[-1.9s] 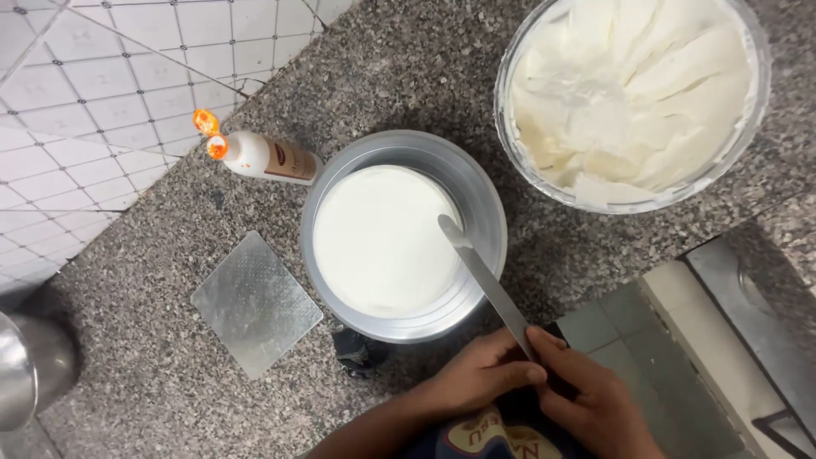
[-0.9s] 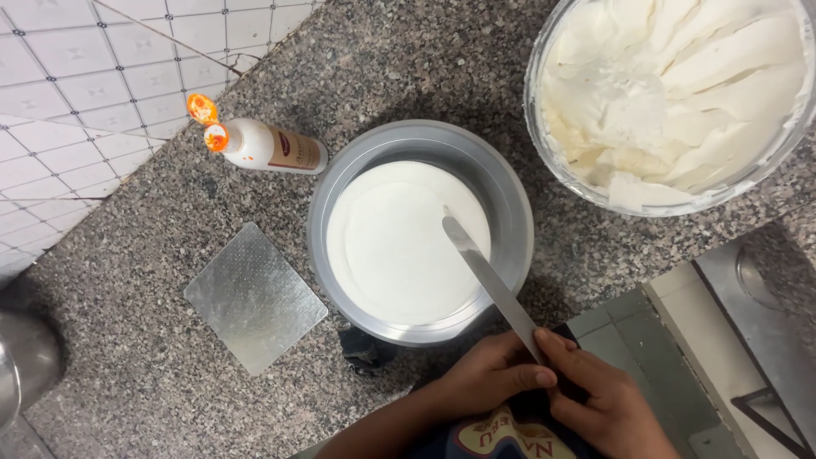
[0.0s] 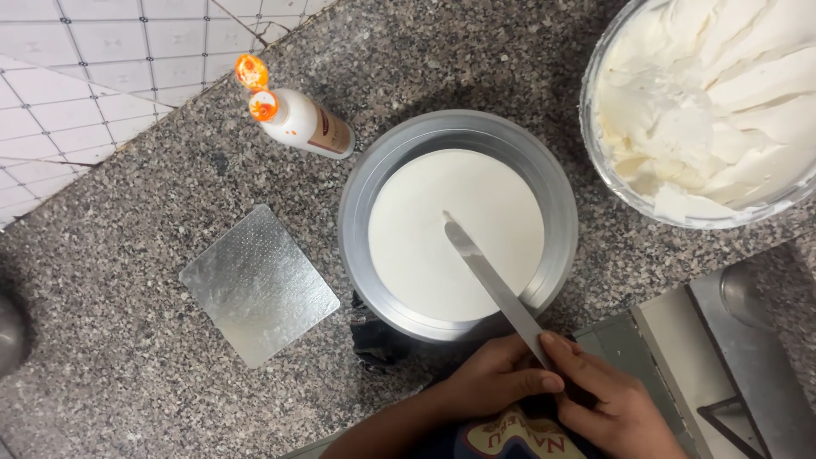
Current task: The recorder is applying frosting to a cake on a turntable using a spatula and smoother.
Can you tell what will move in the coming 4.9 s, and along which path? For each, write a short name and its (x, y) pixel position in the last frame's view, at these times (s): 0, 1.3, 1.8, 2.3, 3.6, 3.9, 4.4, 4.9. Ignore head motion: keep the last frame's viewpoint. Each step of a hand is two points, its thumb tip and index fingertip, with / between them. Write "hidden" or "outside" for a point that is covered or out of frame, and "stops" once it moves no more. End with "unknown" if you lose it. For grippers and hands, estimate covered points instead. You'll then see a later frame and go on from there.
long metal spatula with black handle: (513, 310) (635, 347) (552, 318) (533, 326) (526, 329) (525, 331) (522, 334) (756, 294)
round metal cake turntable: (458, 226) (449, 239) (491, 258) stops
round white frosted cake: (455, 235) (445, 243) (498, 273) stops
left hand: (555, 382)/(575, 350) (322, 210)/(340, 205) (442, 384)/(445, 378) (568, 391)/(580, 363) (565, 394)/(581, 370) (562, 397)/(580, 372) (560, 402)/(577, 375) (453, 354)/(457, 335)
right hand: (561, 400)/(552, 338) (618, 390)/(647, 352) (574, 398)/(577, 341) (562, 407)/(561, 352) (562, 414)/(555, 351) (562, 414)/(553, 352) (561, 420)/(548, 353) (743, 323)/(727, 315)

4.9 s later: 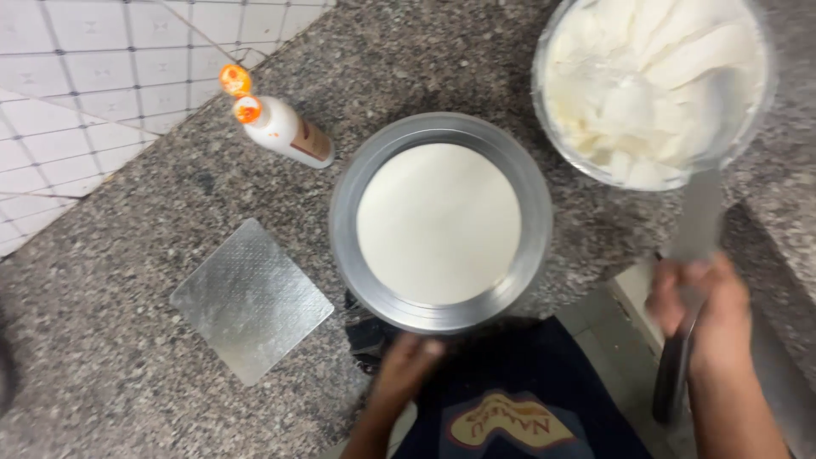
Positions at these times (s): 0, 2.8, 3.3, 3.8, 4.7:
long metal spatula with black handle: (696, 249) hidden (640, 398) (609, 409) (529, 414)
right hand: (689, 276)/(676, 272) (494, 372)/(502, 352) (639, 409)/(649, 374) (600, 404)/(590, 385) (495, 414)/(513, 416)

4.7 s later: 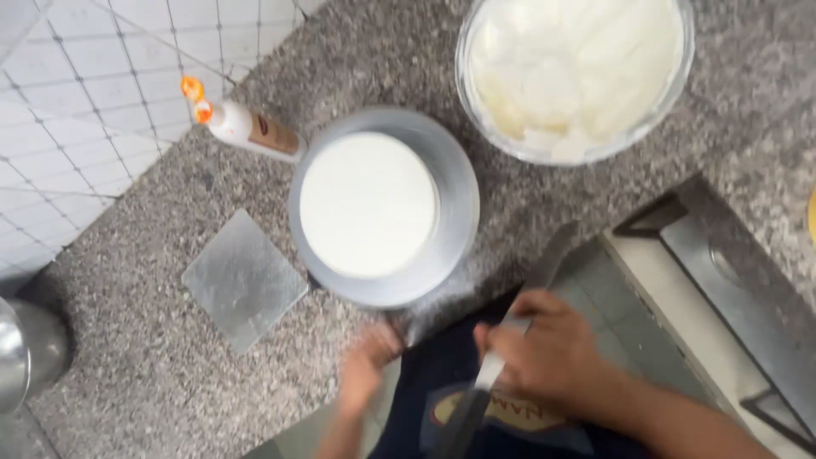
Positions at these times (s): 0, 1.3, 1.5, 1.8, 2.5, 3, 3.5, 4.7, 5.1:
long metal spatula with black handle: (510, 338) (448, 315) (447, 315) (447, 315) (450, 316) (447, 317) (448, 316) (629, 170) (670, 241)
left hand: (373, 351)/(384, 339) (442, 399)/(431, 389) (440, 396)/(429, 388) (442, 397)/(432, 388) (444, 395)/(433, 386) (440, 395)/(432, 386) (441, 392)/(431, 385) (571, 340)/(565, 307) (465, 355)/(475, 331)
right hand: (476, 339)/(494, 340) (428, 394)/(438, 400) (427, 392)/(437, 398) (424, 387)/(441, 398) (429, 386)/(444, 396) (427, 387)/(443, 398) (427, 387)/(436, 392) (588, 256)/(608, 194) (643, 293)/(682, 254)

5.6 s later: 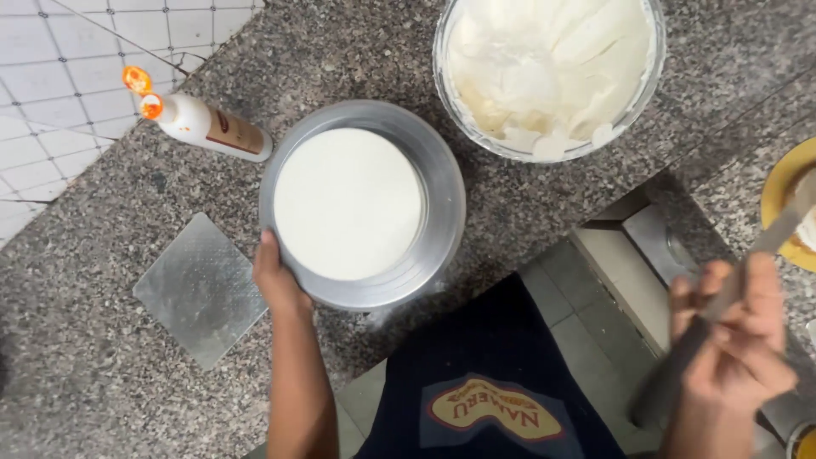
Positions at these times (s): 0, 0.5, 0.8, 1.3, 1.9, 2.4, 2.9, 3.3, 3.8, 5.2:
long metal spatula with black handle: (727, 293) (541, 308) (456, 310) (430, 288) (425, 287) (426, 286) (428, 286) (429, 291) (550, 157) (613, 280)
left hand: (260, 233)/(277, 222) (275, 261)/(295, 246) (371, 367)/(366, 369) (418, 358)/(402, 355) (415, 360)/(397, 355) (415, 359)/(396, 353) (417, 358)/(397, 354) (420, 365)/(398, 363) (512, 328)/(505, 285) (265, 186)/(283, 188)
right hand: (733, 321)/(752, 272) (535, 292)/(545, 294) (438, 389)/(434, 375) (415, 373)/(423, 362) (416, 371)/(420, 365) (410, 374)/(425, 365) (418, 371)/(431, 367) (415, 381)/(434, 373) (532, 221)/(529, 187) (587, 259)/(615, 258)

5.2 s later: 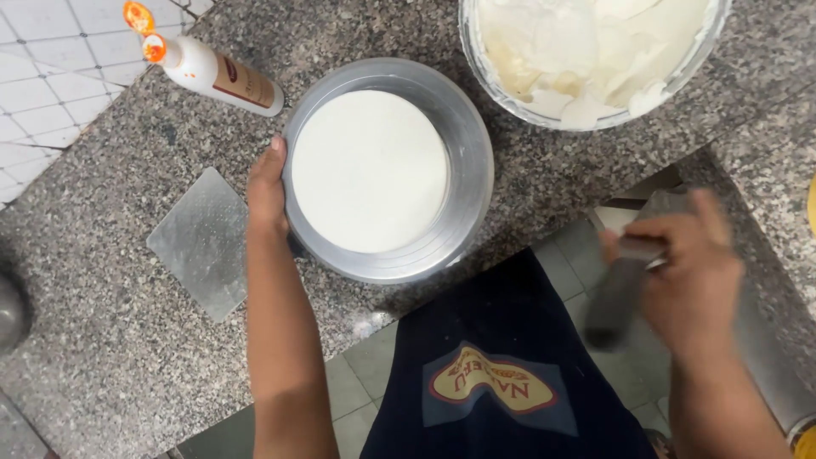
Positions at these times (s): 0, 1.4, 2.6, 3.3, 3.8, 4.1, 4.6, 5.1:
long metal spatula with black handle: (634, 255) (449, 263) (449, 267) (449, 280) (637, 123) (617, 187) (548, 243) (527, 250)
left hand: (276, 139)/(295, 142) (421, 370)/(419, 305) (416, 374)/(418, 310) (416, 385)/(417, 317) (545, 298)/(538, 254) (455, 315)/(458, 284) (280, 193)/(299, 194) (337, 271)/(352, 259)
right hand: (608, 231)/(639, 232) (424, 315)/(413, 296) (428, 327)/(413, 303) (432, 340)/(414, 313) (587, 168)/(624, 123) (594, 225)/(629, 186) (561, 264)/(544, 270) (544, 279)/(528, 245)

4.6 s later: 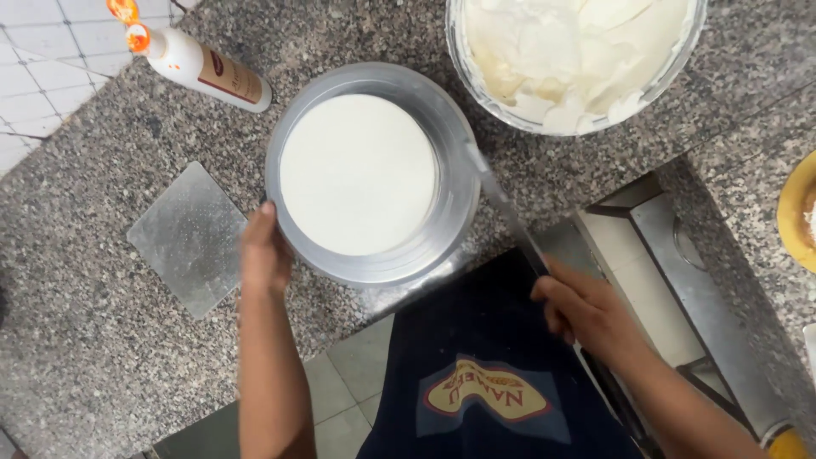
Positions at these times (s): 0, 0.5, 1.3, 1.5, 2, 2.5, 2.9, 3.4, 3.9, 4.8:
long metal spatula with black handle: (535, 259) (514, 265) (522, 277) (543, 270) (618, 217) (600, 278) (507, 241) (488, 238) (493, 244) (627, 175)
round metal cake turntable: (374, 175) (386, 181) (390, 183) (391, 185) (400, 180) (341, 145) (340, 166) (339, 176) (342, 172) (342, 158)
round white frosted cake: (357, 175) (371, 182) (376, 184) (377, 184) (389, 178) (323, 139) (321, 161) (320, 171) (322, 166) (324, 150)
left hand: (269, 199)/(288, 201) (324, 280)/(339, 269) (409, 314)/(405, 311) (393, 302)/(388, 274) (286, 210)/(308, 192) (249, 206)/(266, 182) (412, 287)/(420, 287) (402, 293)/(409, 270) (393, 280)/(389, 270) (391, 243)/(338, 207)
right hand: (548, 280)/(531, 286) (530, 295)/(516, 261) (539, 311)/(527, 274) (565, 299)/(557, 282) (613, 231)/(612, 199) (589, 312)/(604, 274) (517, 258)/(501, 230) (495, 256)/(484, 226) (501, 267)/(487, 233) (607, 197)/(637, 163)

